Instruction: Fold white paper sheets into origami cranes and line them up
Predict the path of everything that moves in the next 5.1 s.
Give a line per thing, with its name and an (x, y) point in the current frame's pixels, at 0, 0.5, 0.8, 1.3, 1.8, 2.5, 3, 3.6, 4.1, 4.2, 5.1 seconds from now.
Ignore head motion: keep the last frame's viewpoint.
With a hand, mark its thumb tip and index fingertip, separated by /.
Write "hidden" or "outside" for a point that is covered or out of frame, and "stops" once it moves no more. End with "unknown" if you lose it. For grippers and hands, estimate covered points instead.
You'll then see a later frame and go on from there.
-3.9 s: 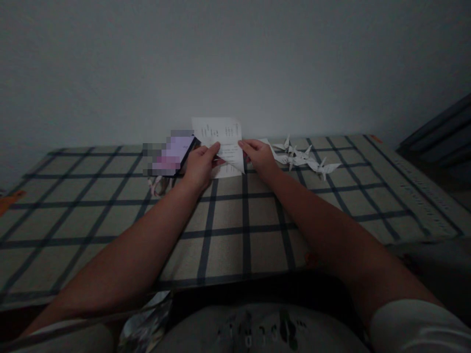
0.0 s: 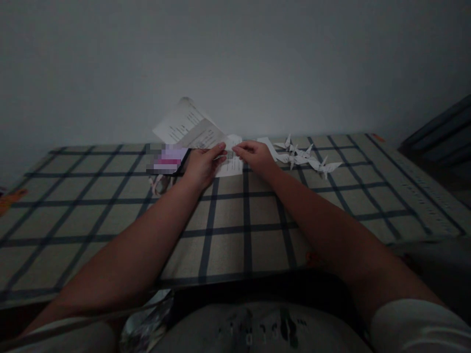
printed white paper sheet: (191, 127) (191, 129) (204, 135) (224, 134) (228, 140) (231, 152) (233, 156) (235, 158) (235, 158) (235, 158) (230, 157)
left hand: (227, 144)/(221, 147) (227, 146)/(221, 146) (225, 141)/(229, 144) (183, 126)/(220, 131) (190, 128)/(228, 137) (228, 147)/(226, 141) (226, 148)/(221, 147) (230, 150)/(226, 150) (230, 150)/(227, 150) (230, 150)/(227, 150) (224, 147)/(220, 153)
right hand: (232, 149)/(235, 153) (231, 148)/(235, 152) (238, 138)/(240, 145) (248, 132)/(254, 134) (254, 131)/(257, 124) (241, 135)/(241, 139) (241, 136)/(240, 140) (249, 129)/(246, 140) (250, 130)/(245, 134) (250, 130)/(245, 135) (250, 128)/(249, 137)

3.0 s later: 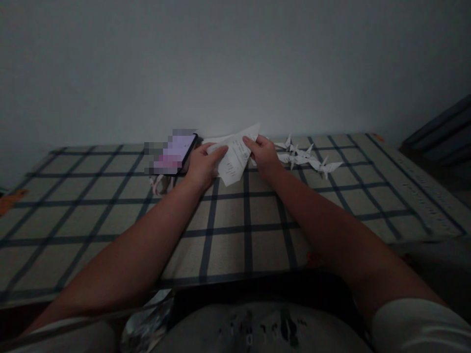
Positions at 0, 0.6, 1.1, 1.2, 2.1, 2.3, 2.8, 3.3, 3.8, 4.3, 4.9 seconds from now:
printed white paper sheet: (233, 156) (236, 158) (235, 158) (235, 158) (231, 157) (232, 157) (233, 157) (233, 156) (238, 161) (237, 165) (238, 170)
left hand: (227, 148)/(222, 147) (231, 150)/(227, 150) (231, 150)/(228, 150) (231, 150)/(228, 150) (224, 147)/(221, 153) (225, 146)/(222, 151) (226, 148)/(223, 154) (226, 148)/(223, 153) (230, 153)/(228, 157) (233, 152)/(232, 157) (236, 157)/(233, 161)
right hand: (241, 136)/(241, 140) (250, 129)/(247, 140) (250, 130)/(246, 135) (250, 130)/(245, 135) (251, 128)/(250, 137) (253, 128)/(250, 135) (257, 124)/(253, 134) (256, 126)/(248, 137) (241, 137)/(246, 147) (235, 143)/(241, 149) (246, 132)/(246, 137)

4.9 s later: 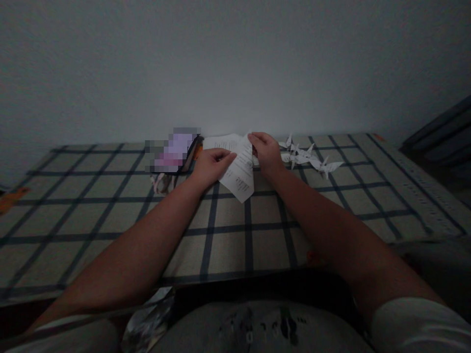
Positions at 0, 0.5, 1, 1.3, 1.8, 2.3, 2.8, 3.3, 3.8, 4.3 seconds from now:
printed white paper sheet: (239, 170) (238, 164) (236, 160) (233, 160) (228, 152) (224, 149) (228, 147) (233, 169) stops
left hand: (237, 156)/(235, 161) (231, 151)/(230, 156) (226, 147)/(227, 151) (223, 145)/(223, 149) (217, 141)/(217, 145) (210, 136)/(210, 142) (214, 138)/(216, 144) (229, 148)/(228, 147) (233, 151)/(229, 150) (210, 135)/(215, 144)
right hand: (247, 132)/(247, 136) (240, 139)/(241, 146) (238, 142)/(238, 147) (234, 145)/(237, 150) (233, 147)/(234, 153) (235, 148)/(235, 152) (240, 142)/(238, 146) (233, 154)/(236, 160) (232, 154)/(238, 158) (234, 156)/(240, 159)

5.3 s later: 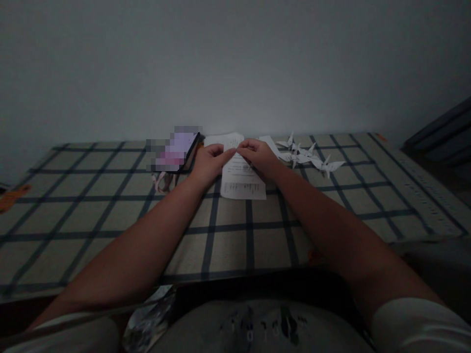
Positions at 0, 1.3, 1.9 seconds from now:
printed white paper sheet: (241, 177) (231, 162) (226, 158)
left hand: (236, 152)/(228, 160) (217, 133)/(215, 140) unknown

